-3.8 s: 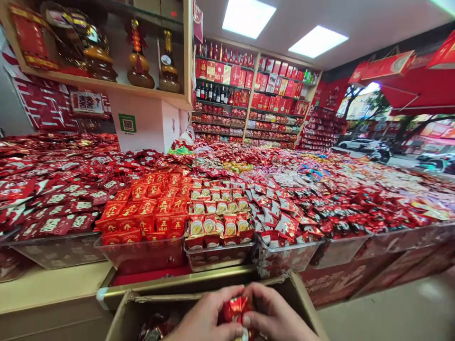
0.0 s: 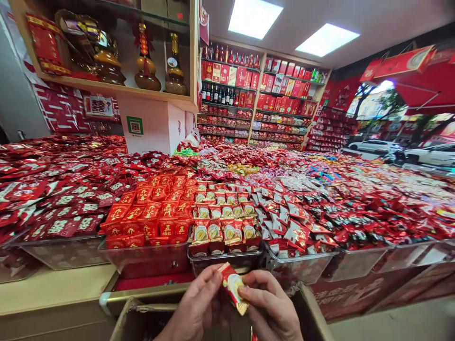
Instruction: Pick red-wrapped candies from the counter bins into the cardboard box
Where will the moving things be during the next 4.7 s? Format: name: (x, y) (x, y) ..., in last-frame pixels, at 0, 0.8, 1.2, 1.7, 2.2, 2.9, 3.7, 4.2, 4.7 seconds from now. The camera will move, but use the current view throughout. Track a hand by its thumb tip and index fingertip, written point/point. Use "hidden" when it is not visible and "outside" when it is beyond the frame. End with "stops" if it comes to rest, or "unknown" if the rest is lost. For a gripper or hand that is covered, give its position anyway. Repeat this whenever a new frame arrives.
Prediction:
red and gold candy packet: (233, 287) (259, 273) (251, 215) (252, 227) (258, 228) (258, 230) stops
left hand: (224, 275)/(232, 268) (225, 277)/(234, 276) (232, 233)/(234, 237) (228, 228)/(228, 231) (243, 234)/(245, 229) (250, 239)/(250, 235) (255, 244)/(257, 221) (248, 246)/(252, 250) (249, 237)/(250, 233)
right hand: (248, 308)/(243, 297) (269, 260)/(265, 249) (256, 214)/(254, 211) (261, 230)/(260, 231) (270, 225)/(263, 226) (272, 225)/(265, 226) (270, 222)/(262, 225) (270, 226)/(262, 227) (265, 228)/(259, 228)

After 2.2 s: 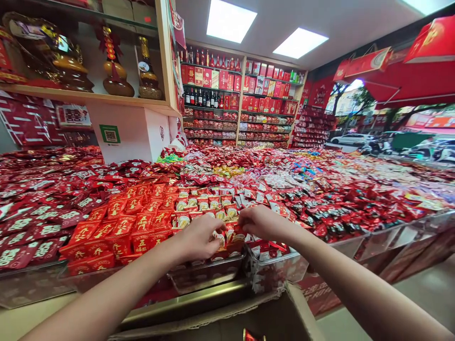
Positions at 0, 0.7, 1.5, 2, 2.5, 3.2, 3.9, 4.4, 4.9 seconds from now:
left hand: (221, 241)/(224, 235) (229, 246)/(229, 241) (234, 251)/(236, 225) (227, 254)/(231, 257) (228, 244)/(229, 239) (227, 248)/(234, 222) (200, 270)/(205, 265) (207, 242)/(214, 226) (209, 243)/(215, 237)
right hand: (248, 229)/(241, 230) (250, 228)/(243, 231) (247, 226)/(240, 230) (247, 230)/(240, 232) (244, 233)/(238, 233) (244, 240)/(239, 240) (241, 263)/(241, 266) unknown

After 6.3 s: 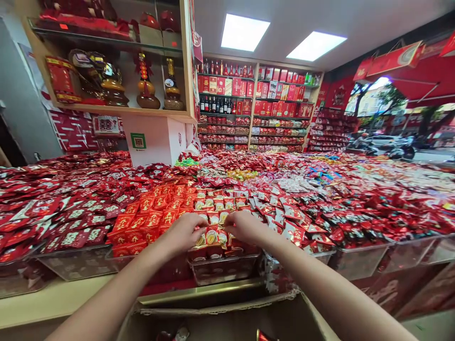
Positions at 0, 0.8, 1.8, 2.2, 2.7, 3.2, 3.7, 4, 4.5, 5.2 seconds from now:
left hand: (206, 231)/(209, 233) (210, 244)/(216, 219) (212, 249)/(214, 250) (220, 241)/(221, 242) (220, 241)/(220, 246) (194, 237)/(193, 238) (192, 258)/(194, 260) (196, 248)/(194, 244) (207, 242)/(211, 245) (213, 253)/(212, 253)
right hand: (228, 231)/(227, 232) (216, 238)/(216, 227) (227, 245)/(226, 239) (233, 253)/(228, 241) (241, 244)/(234, 243) (217, 234)/(218, 232) (202, 232)/(202, 230) (213, 230)/(210, 231) (225, 243)/(220, 242) (224, 254)/(226, 248)

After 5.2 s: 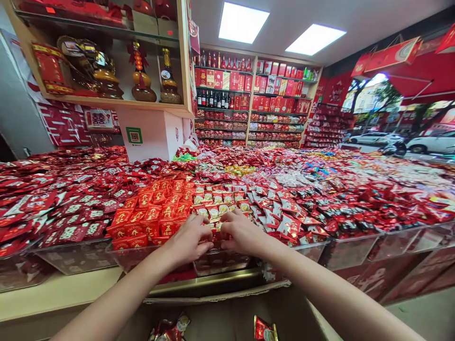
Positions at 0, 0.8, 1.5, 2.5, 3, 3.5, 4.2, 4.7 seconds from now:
red and gold candy packet: (264, 330) (264, 330) (264, 330) hidden hidden (207, 302) (183, 235) (185, 236)
left hand: (212, 244)/(211, 244) (219, 242)/(217, 245) (218, 235)/(222, 238) (205, 229)/(212, 228) (182, 240)/(188, 234) (181, 242)/(189, 233) (183, 246)/(184, 234) (184, 241)/(181, 230)
right hand: (223, 245)/(225, 239) (236, 243)/(235, 242) (237, 246)/(237, 242) unknown

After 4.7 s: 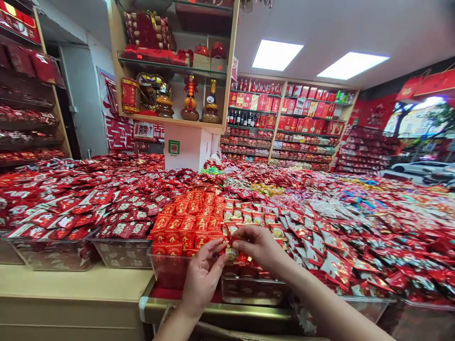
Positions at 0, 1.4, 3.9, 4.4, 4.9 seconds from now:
left hand: (226, 255)/(222, 243) (223, 254)/(228, 249) (286, 282)/(290, 275) unknown
right hand: (233, 244)/(233, 240) (248, 251)/(240, 256) unknown

